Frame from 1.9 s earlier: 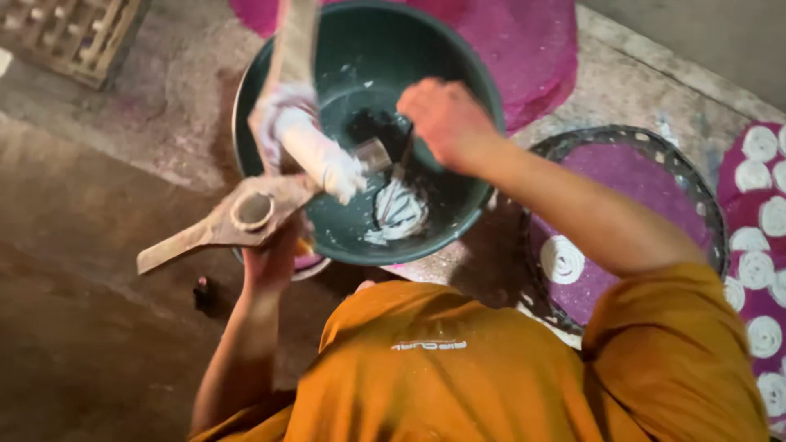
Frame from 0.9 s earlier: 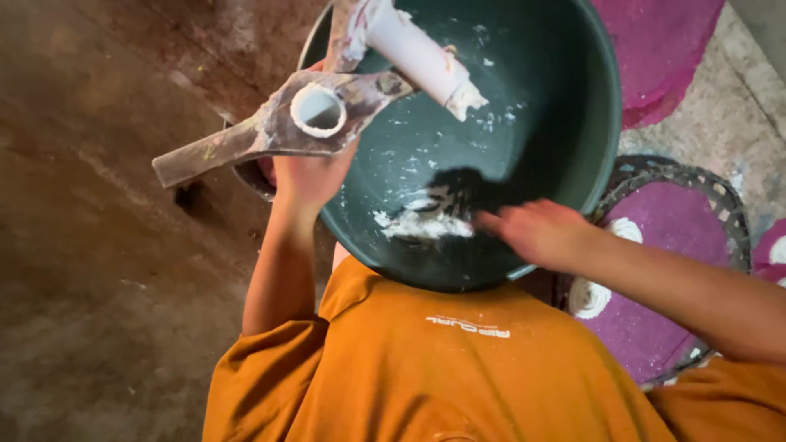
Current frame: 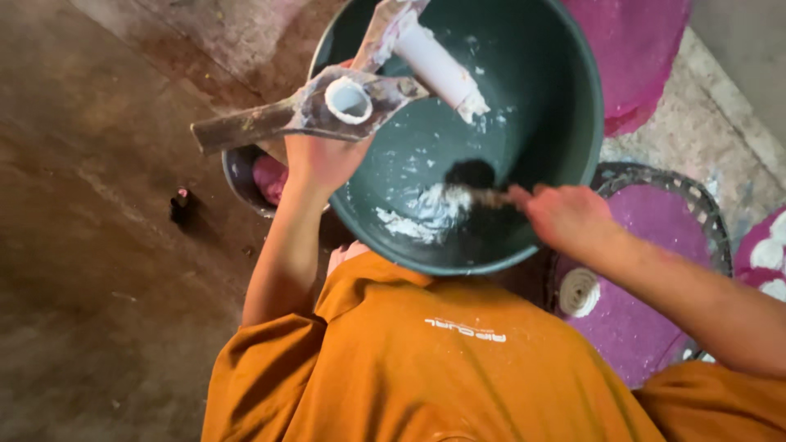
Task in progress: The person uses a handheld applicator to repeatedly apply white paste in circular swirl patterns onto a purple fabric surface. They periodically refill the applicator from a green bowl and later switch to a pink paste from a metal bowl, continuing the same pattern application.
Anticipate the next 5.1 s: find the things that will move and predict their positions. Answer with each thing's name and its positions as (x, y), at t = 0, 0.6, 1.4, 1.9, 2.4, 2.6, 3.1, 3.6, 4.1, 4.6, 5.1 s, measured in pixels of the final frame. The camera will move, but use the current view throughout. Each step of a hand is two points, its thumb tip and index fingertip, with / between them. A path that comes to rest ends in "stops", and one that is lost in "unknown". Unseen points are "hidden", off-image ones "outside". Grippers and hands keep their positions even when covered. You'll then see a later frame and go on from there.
wooden paste press with orange nozzle: (366, 80) (369, 72) (369, 70) (367, 73) (367, 74) (367, 68) (379, 68) (386, 65) (391, 72) (398, 54) (432, 51)
large green bowl: (454, 125) (454, 121) (451, 120) (457, 132) (462, 135) (460, 132) (465, 135) (462, 124) (464, 133) (484, 157) (484, 157)
flat wooden spatula: (491, 198) (510, 174) (485, 198) (472, 225) (510, 235) (449, 210) (483, 233) (514, 183) (512, 207) (572, 153) (585, 137)
left hand: (387, 108)/(361, 75) (381, 102)/(363, 70) (385, 102)/(365, 69) (391, 101)/(364, 67) (390, 99)/(367, 68) (395, 98)/(371, 63) (395, 100)/(373, 69) (398, 99)/(379, 66) (400, 103)/(381, 69) (411, 92)/(392, 57) (448, 86)/(428, 44)
right hand: (530, 220)/(505, 200) (542, 206)/(520, 184) (528, 218)/(499, 205) (527, 231)/(480, 213) (554, 240)/(505, 221) (504, 221)/(461, 204) (523, 235)/(482, 221) (542, 214)/(523, 189) (544, 221)/(527, 205) (608, 179)/(588, 157) (603, 178)/(601, 139)

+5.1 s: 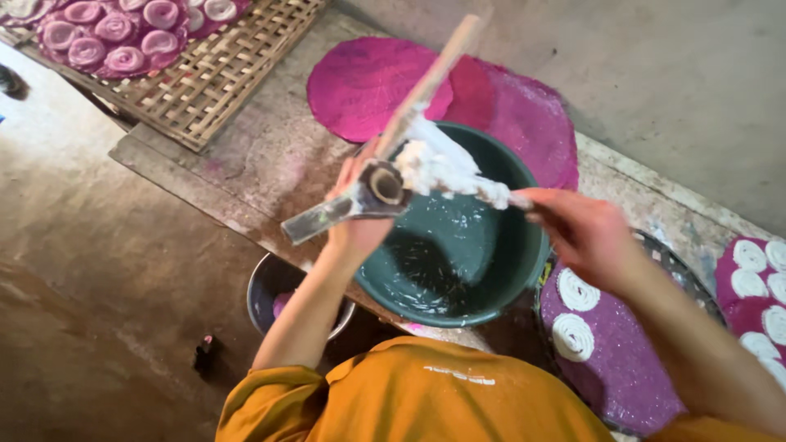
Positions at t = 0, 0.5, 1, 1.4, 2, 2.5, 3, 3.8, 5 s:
wooden paste press with orange nozzle: (393, 162) (419, 208) (373, 157) (373, 158) (407, 224) (409, 210) (375, 163) (387, 147) (709, 343)
flat wooden spatula: (504, 196) (448, 230) (413, 223) (419, 219) (452, 241) (452, 231) (409, 219) (429, 263) (452, 226)
left hand: (409, 182)/(389, 158) (418, 227)/(407, 186) (381, 184)/(368, 159) (384, 178)/(361, 140) (406, 237)/(394, 201) (409, 241)/(406, 198) (384, 186)/(370, 163) (387, 201)/(390, 186) (698, 367)/(701, 328)
right hand: (526, 222)/(512, 196) (460, 241)/(447, 225) (433, 249)/(425, 215) (437, 241)/(430, 215) (439, 254)/(440, 245) (441, 244)/(441, 233) (430, 242)/(419, 206) (452, 269)/(442, 243) outside/(714, 357)

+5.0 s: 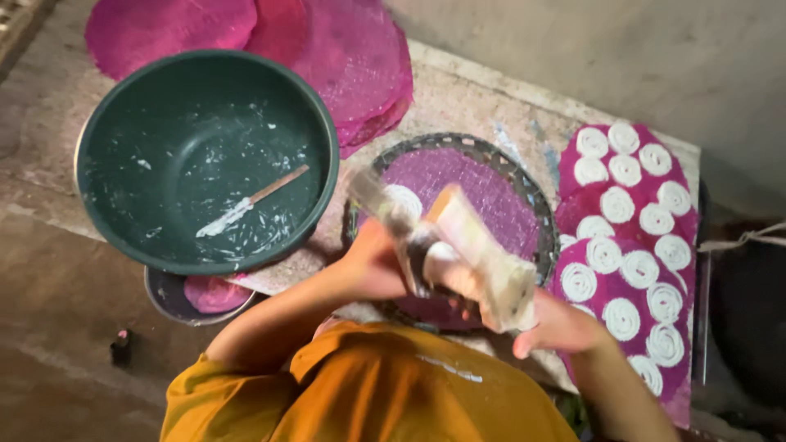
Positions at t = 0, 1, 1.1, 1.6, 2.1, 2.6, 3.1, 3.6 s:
wooden paste press with orange nozzle: (454, 260) (580, 262) (569, 258) (491, 243) (487, 241) (475, 229) stops
round woven tray with purple mesh: (452, 227) (463, 247) (465, 241) (465, 203) stops
left hand: (441, 287)/(438, 250) (397, 211)/(388, 202) (395, 233)/(388, 222) (392, 163)/(436, 150) (414, 169)/(443, 152) (389, 151)/(414, 150) (392, 141)/(416, 141) (393, 139)/(415, 142)
right hand: (516, 348)/(479, 268) (528, 331)/(524, 271) (525, 328)/(520, 269) (542, 298)/(467, 276) (554, 296)/(527, 299) (522, 269)/(503, 290) (523, 265)/(503, 292) (520, 263)/(498, 291)

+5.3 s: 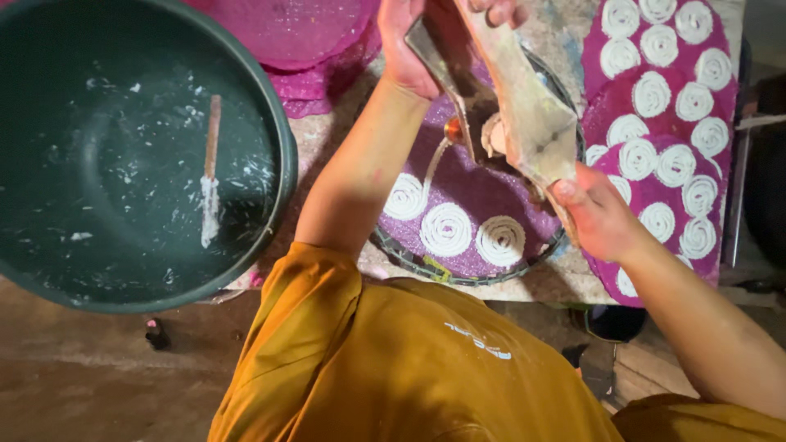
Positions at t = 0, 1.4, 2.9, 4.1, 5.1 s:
wooden paste press with orange nozzle: (518, 125) (598, 161) (597, 175) (440, 167) (435, 150)
left hand: outside/(461, 5) (388, 158)/(389, 151) (382, 195)/(355, 163) (297, 64)/(341, 81) (284, 34)/(334, 53)
right hand: (560, 184)/(534, 179) (618, 238)/(554, 198) (617, 244)/(553, 205) (492, 196)/(481, 211) (483, 180)/(476, 203)

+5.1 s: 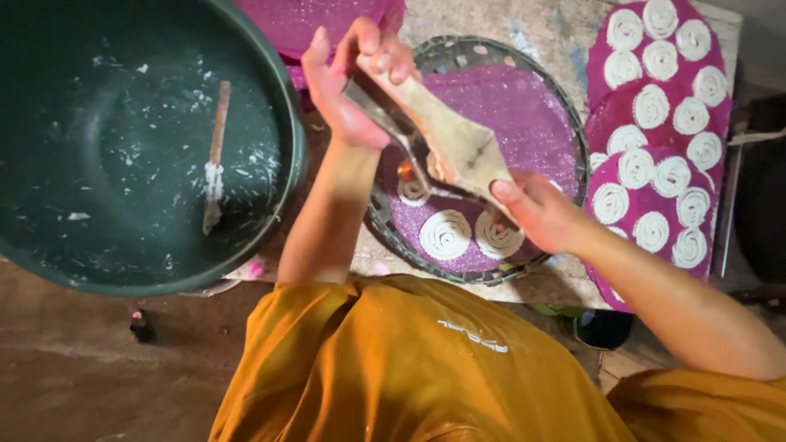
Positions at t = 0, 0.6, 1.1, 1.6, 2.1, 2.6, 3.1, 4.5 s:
wooden paste press with orange nozzle: (457, 153) (463, 139) (521, 165) (542, 168) (582, 191) (612, 212) (609, 212) (618, 178)
left hand: (319, 36)/(366, 56) (332, 16)/(378, 39) (404, 45)/(443, 67) (463, 194)/(470, 155) (442, 153)/(454, 142) (439, 159)/(440, 152) (410, 168)/(419, 166) (399, 160)/(415, 155)
right hand: (501, 184)/(491, 207) (505, 174)/(497, 206) (564, 198)/(549, 225) (585, 213)/(550, 222) (608, 240)/(553, 232) (628, 260)/(576, 232) (625, 262)/(569, 236) (655, 231)/(581, 218)

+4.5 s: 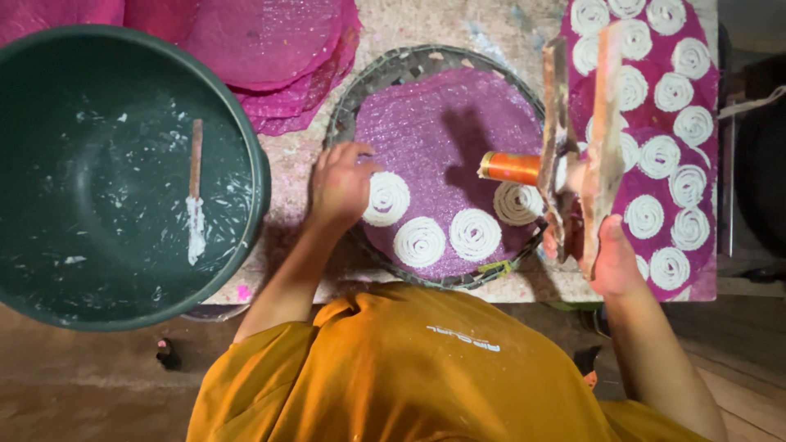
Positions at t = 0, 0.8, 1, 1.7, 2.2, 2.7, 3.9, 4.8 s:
wooden paste press with orange nozzle: (580, 169) (459, 165) (471, 164) (473, 167) (472, 166) (468, 154) (536, 111) (598, 194)
left hand: (361, 177)/(377, 170) (350, 76)/(380, 105) (347, 75)/(380, 102) (343, 61)/(381, 92) (339, 61)/(378, 92) (341, 43)/(379, 74) (457, 139)/(463, 112) (405, 190)/(414, 169)
right hand: (621, 221)/(551, 214) (504, 187)/(503, 207) (506, 184)/(504, 199) (522, 186)/(519, 215) (520, 187)/(517, 218) (517, 176)/(514, 203) (569, 152)/(554, 177) (611, 246)/(563, 233)

